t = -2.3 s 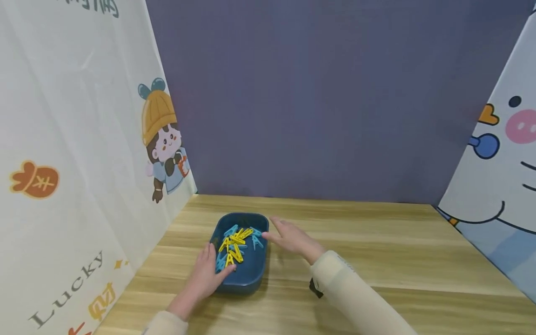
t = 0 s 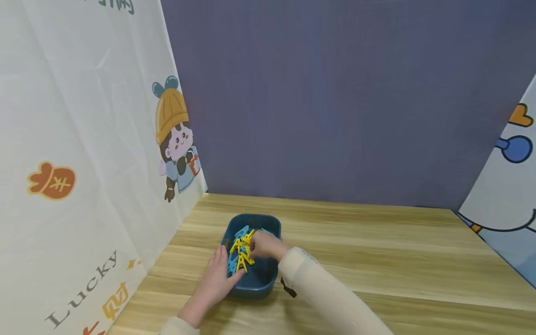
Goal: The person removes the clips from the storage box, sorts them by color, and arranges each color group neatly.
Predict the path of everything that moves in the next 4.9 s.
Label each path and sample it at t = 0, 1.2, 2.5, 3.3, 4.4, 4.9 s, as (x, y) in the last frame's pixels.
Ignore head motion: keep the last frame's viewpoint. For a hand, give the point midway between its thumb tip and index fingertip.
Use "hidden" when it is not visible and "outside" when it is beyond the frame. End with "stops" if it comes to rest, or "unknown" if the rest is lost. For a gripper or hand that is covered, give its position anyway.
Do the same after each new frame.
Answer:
yellow clothes clip: hidden (247, 242) (244, 243) (254, 235) (290, 235) (298, 246)
right hand: (251, 258) (250, 258) (250, 252) (261, 240) (295, 230) (302, 238)

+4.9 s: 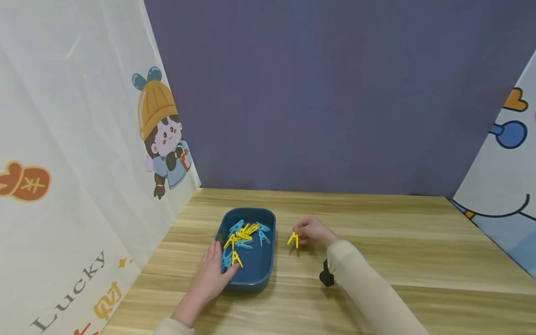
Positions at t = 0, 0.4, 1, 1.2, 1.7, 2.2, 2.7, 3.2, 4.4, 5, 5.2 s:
right hand: (297, 232) (292, 237) (289, 235) (289, 235) (290, 234) (295, 221) (284, 210) (266, 214) (241, 245) (239, 263) (239, 263)

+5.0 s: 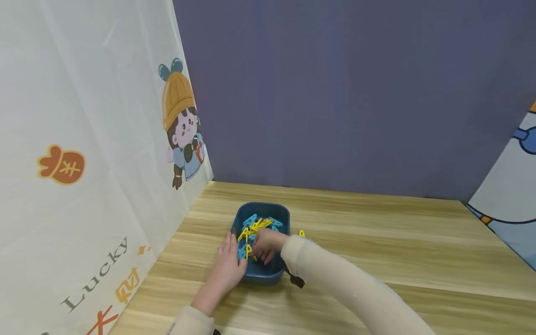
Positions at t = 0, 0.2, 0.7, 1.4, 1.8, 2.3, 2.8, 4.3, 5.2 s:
yellow clothes clip: (250, 251) (249, 252) (249, 251) (253, 235) (262, 224) (284, 216) (306, 215) (314, 237) (316, 239)
right hand: (254, 256) (254, 256) (257, 259) (261, 243) (267, 230) (290, 223) (311, 222) (321, 244) (315, 229)

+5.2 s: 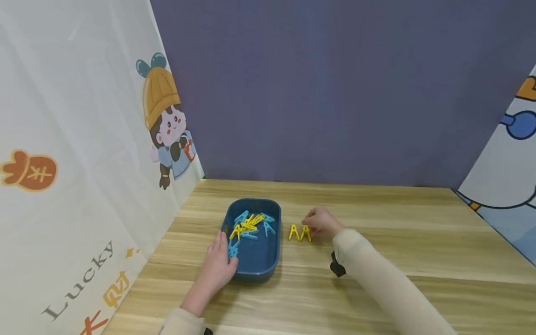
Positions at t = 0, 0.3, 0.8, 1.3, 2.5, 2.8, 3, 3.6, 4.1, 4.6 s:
right hand: (306, 224) (308, 231) (308, 222) (293, 211) (259, 209) (253, 211) (248, 213) (246, 223) (244, 228) (247, 229)

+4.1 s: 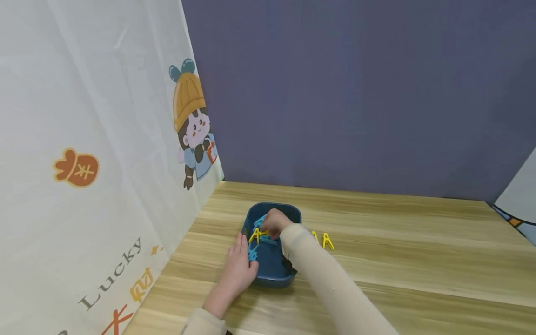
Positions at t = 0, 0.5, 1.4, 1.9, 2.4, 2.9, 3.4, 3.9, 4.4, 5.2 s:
yellow clothes clip: (262, 234) (264, 234) (262, 229) (262, 214) (270, 207) (289, 208) (309, 209) (321, 213) (330, 218) (341, 238)
right hand: (263, 231) (266, 233) (266, 232) (267, 220) (273, 210) (294, 208) (311, 207) (328, 211) (335, 216) (344, 235)

